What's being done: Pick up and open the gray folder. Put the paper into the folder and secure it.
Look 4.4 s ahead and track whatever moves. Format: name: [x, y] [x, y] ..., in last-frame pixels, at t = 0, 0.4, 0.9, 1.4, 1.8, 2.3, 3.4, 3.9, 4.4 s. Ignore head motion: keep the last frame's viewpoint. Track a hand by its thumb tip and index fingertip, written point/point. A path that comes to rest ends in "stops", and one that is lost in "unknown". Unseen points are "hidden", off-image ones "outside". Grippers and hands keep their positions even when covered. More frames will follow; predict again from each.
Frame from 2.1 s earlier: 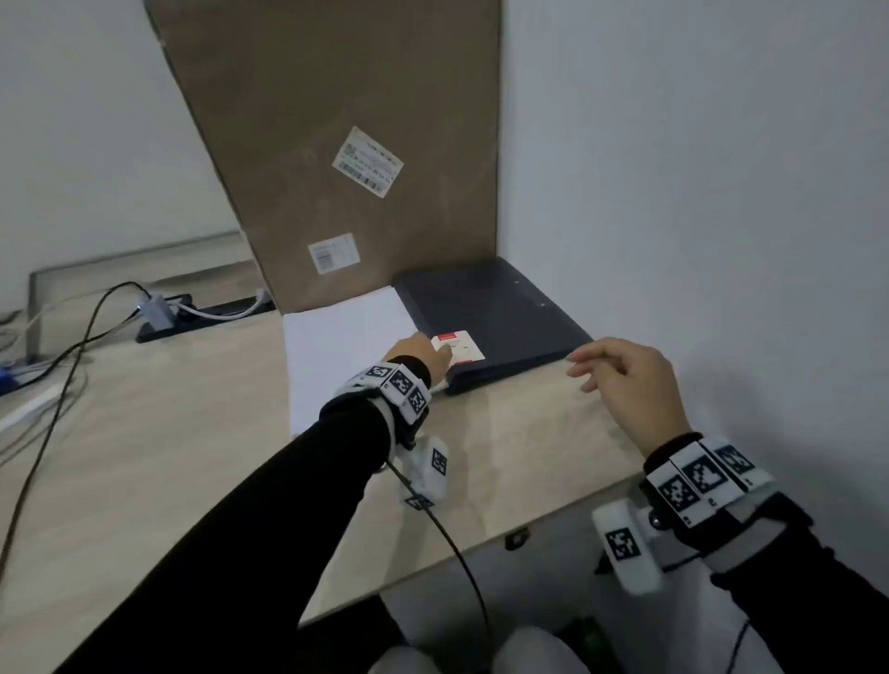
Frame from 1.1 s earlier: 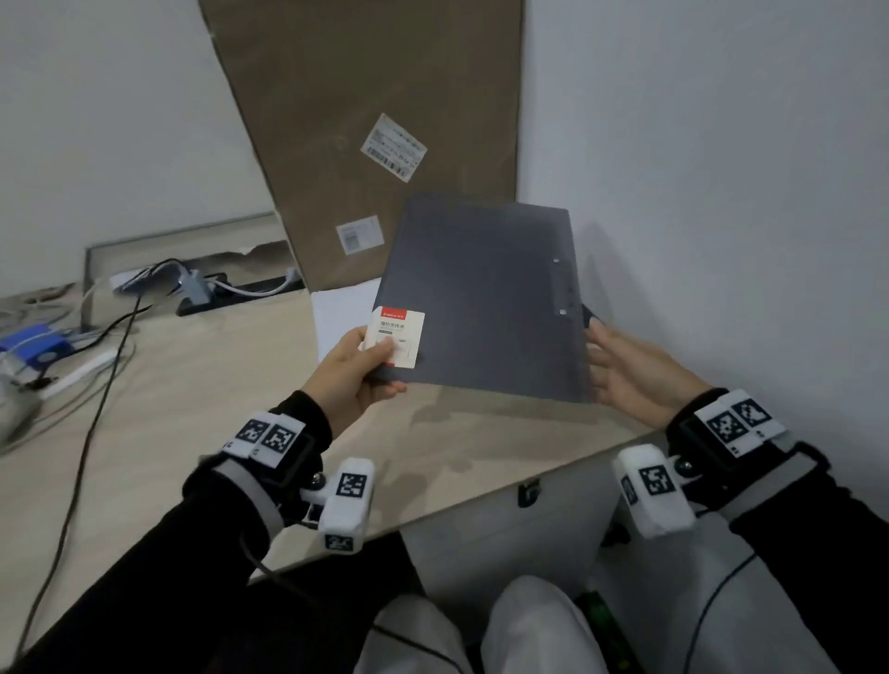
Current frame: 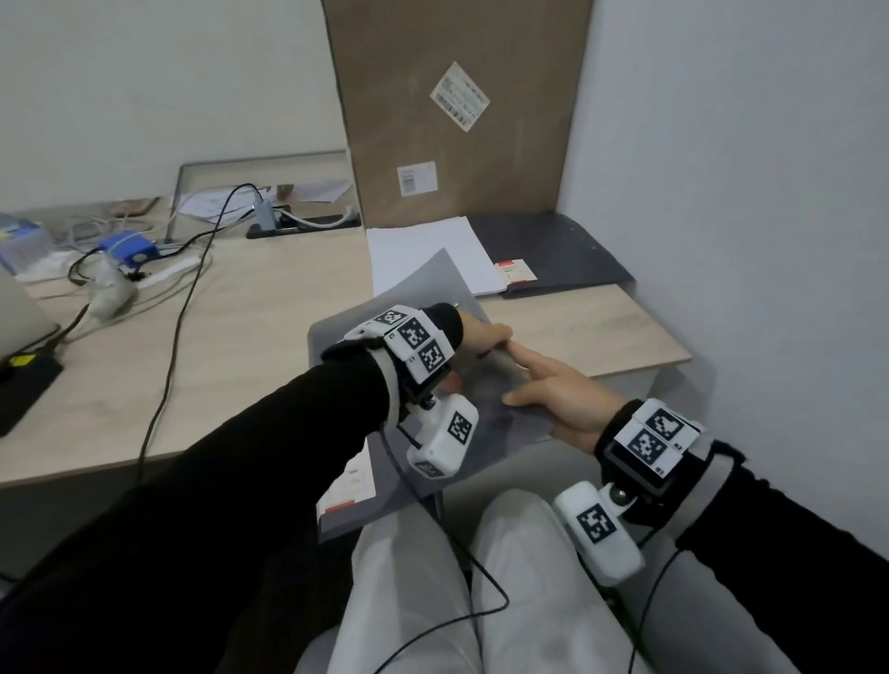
gray folder with metal clips: [431, 396] [454, 412] [433, 385] [433, 376] [439, 388] [442, 395] [426, 420] [426, 420] [413, 396]
left hand: [508, 327]/[479, 360] [479, 353]/[481, 363] [428, 288]/[431, 290] [243, 302]/[256, 317] [242, 399]/[239, 406] [248, 413]/[253, 405] [263, 382]/[271, 380] [267, 355]/[256, 416] [227, 375]/[223, 397]
right hand: [505, 405]/[476, 342] [503, 398]/[493, 377] [526, 408]/[502, 367] [638, 370]/[614, 336] [610, 392]/[610, 354] [404, 376]/[400, 350] [364, 425]/[361, 363] [364, 429]/[360, 365] [323, 425]/[337, 367]

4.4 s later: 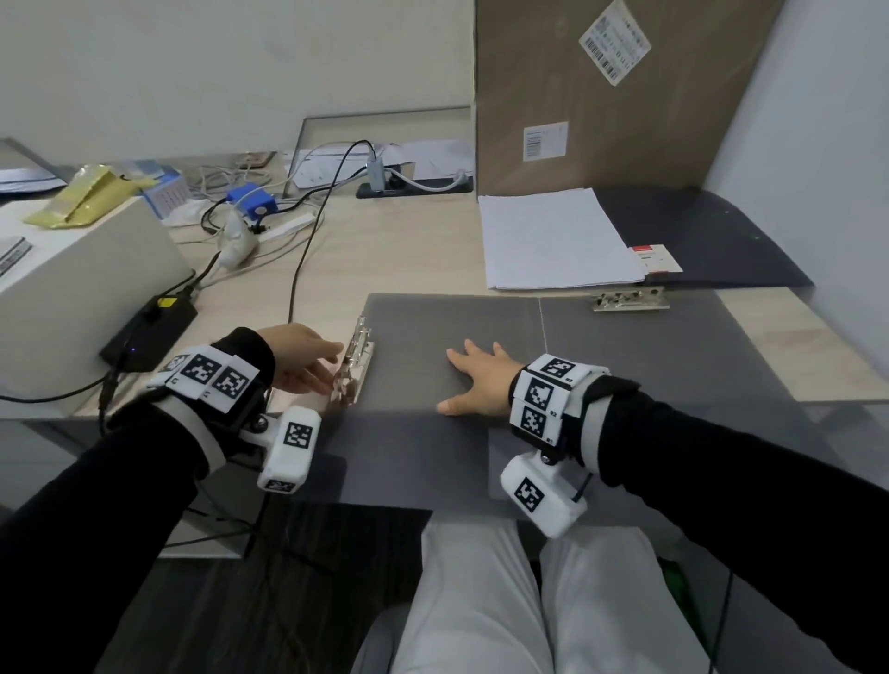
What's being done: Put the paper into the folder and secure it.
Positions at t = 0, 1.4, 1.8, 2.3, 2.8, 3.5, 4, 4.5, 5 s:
gray folder with metal clips: [535, 396] [534, 419] stops
left hand: [343, 344]/[338, 365] [557, 383]/[551, 318] [558, 381]/[553, 319] [557, 380]/[552, 319] [558, 378]/[551, 317] [540, 299]/[533, 285] [505, 263]/[493, 261] [516, 245]/[515, 252] [515, 258]/[505, 257]
right hand: [435, 411]/[449, 349] [590, 332]/[584, 309] [577, 333]/[567, 304] [567, 350]/[567, 306] [655, 333]/[667, 288] [617, 265]/[620, 238] [582, 289]/[592, 268] [573, 291]/[584, 262] [573, 288]/[581, 266]

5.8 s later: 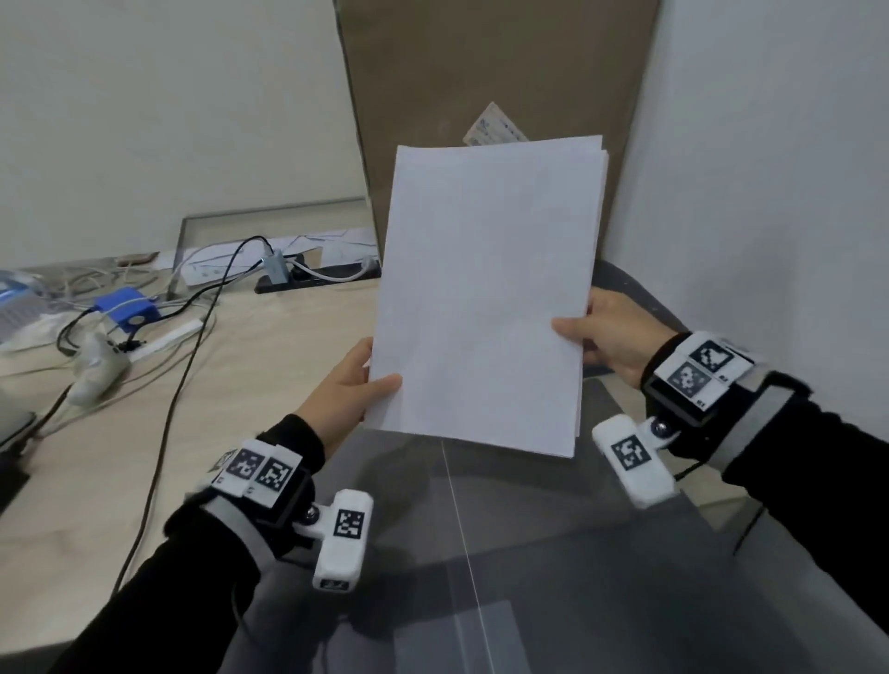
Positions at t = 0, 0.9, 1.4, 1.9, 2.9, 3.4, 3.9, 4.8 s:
stack of white paper: [489, 295] [493, 319] [489, 326] [487, 324] [587, 563] [579, 571] [581, 562] [577, 552]
left hand: [401, 376]/[406, 341] [422, 315]/[412, 301] [440, 349]/[433, 347] [439, 359]/[437, 358] [469, 513]/[469, 516] [446, 511]/[434, 454] [448, 510]/[434, 454] [465, 539]/[442, 455]
right hand: [553, 320]/[539, 299] [562, 331]/[577, 309] [548, 347]/[553, 328] [571, 355]/[555, 339] [662, 517]/[667, 520] [662, 531]/[664, 530] [654, 519]/[652, 515] [654, 497]/[657, 501]

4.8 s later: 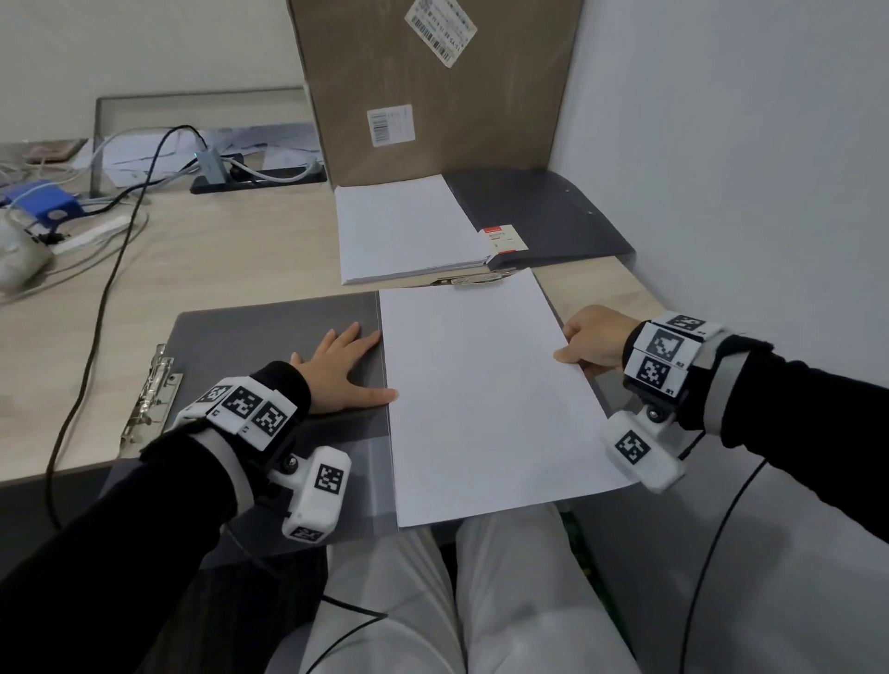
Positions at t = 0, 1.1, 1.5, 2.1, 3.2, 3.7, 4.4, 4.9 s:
gray folder with metal clips: [383, 417] [383, 417] [380, 415] [377, 409] [369, 396] [389, 402] stops
stack of white paper: [489, 393] [492, 391] [484, 368] [485, 364] [486, 377] [495, 390] stops
left hand: [396, 393]/[379, 330] [472, 378]/[461, 309] [595, 515]/[618, 413] [608, 503]/[610, 395] [460, 518]/[475, 401] [460, 388]/[455, 332] [427, 347]/[433, 309] [428, 349]/[434, 308]
right hand: [563, 359]/[564, 361] [614, 362]/[614, 358] [616, 409]/[614, 423] [603, 401]/[605, 425] [584, 389]/[588, 411] [572, 336]/[574, 327] [508, 275]/[511, 284] [451, 279]/[442, 261]

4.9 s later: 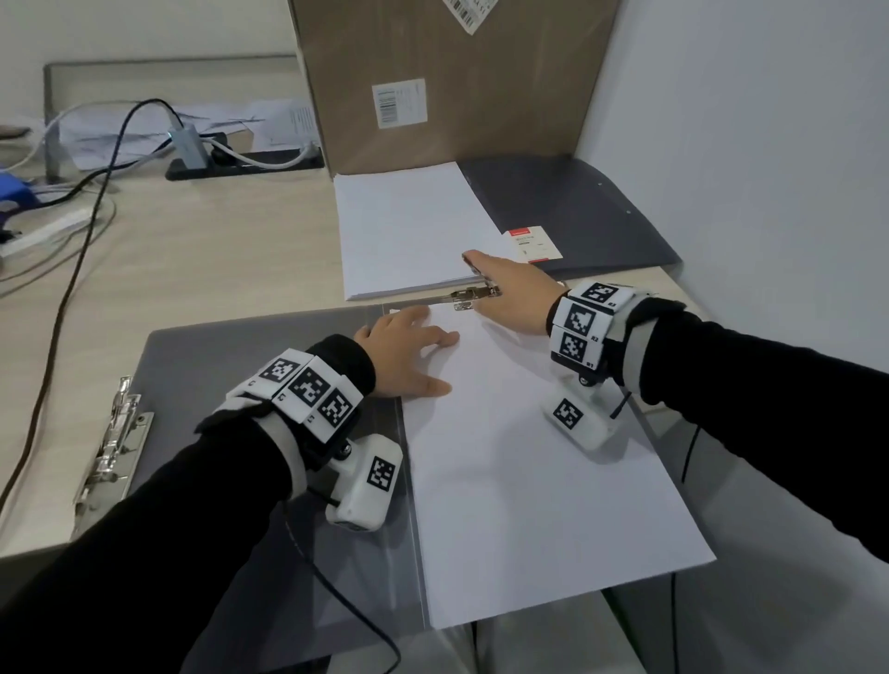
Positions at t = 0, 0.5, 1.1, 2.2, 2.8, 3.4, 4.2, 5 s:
stack of white paper: [414, 227] [414, 227] [414, 227] [414, 227] [413, 225] [418, 224] [417, 152] [284, 206]
left hand: [451, 386]/[455, 332] [451, 384]/[455, 329] [453, 386]/[456, 333] [450, 376]/[453, 330] [346, 270]/[348, 264] [360, 247]/[363, 250] [306, 253]/[315, 215] [239, 294]/[244, 291]
right hand: [477, 300]/[466, 277] [489, 310]/[443, 289] [500, 311]/[454, 255] [488, 329]/[438, 276] [471, 288]/[463, 277] [466, 292]/[461, 284] [479, 181]/[462, 175] [359, 238]/[356, 241]

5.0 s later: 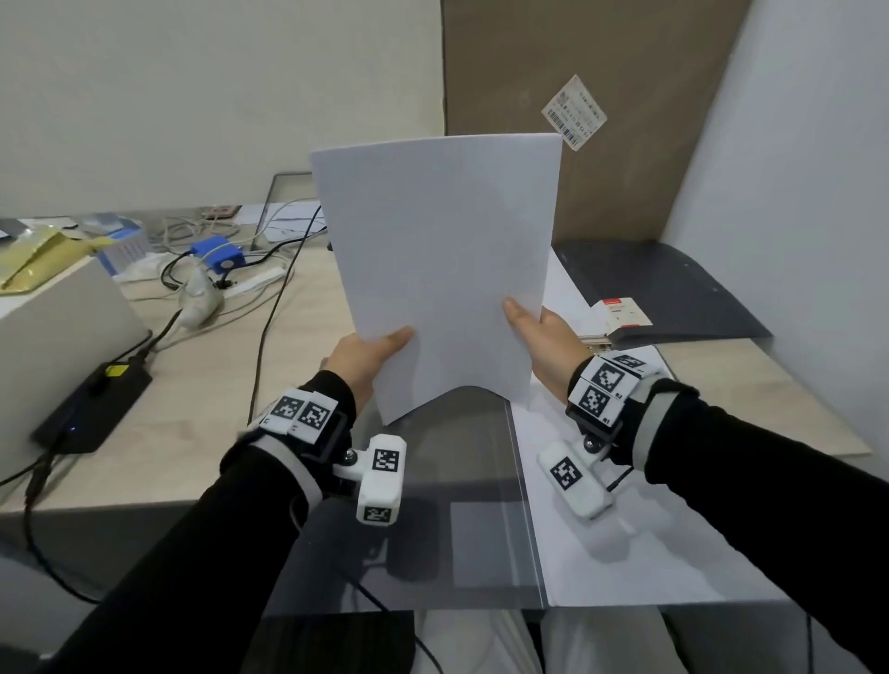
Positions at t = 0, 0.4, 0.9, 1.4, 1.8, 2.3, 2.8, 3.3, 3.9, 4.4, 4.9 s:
stack of white paper: [639, 500] [639, 500] [639, 500] [639, 500] [639, 500] [639, 500] [639, 500] [639, 500] [639, 500] [639, 500] [622, 463]
stack of white paper: [444, 271] [418, 285] [419, 409] [401, 439] [398, 456] [393, 466] [393, 471] [394, 469] stops
left hand: [416, 328]/[408, 328] [370, 337]/[378, 336] [308, 405]/[311, 386] [311, 410]/[330, 391] [306, 417]/[332, 396] [308, 417]/[336, 399] [311, 413]/[330, 392] [301, 393]/[290, 399] [299, 487]/[310, 409] [309, 484]/[316, 413] [308, 435]/[301, 439]
right hand: [504, 295]/[494, 298] [501, 308]/[493, 312] [491, 418]/[487, 413] [472, 438]/[470, 435] [473, 453]/[474, 452] [471, 454]/[483, 463] [458, 463]/[484, 404] [457, 458]/[445, 410] [456, 457]/[454, 418] [456, 451]/[449, 407] [685, 476]/[696, 428]

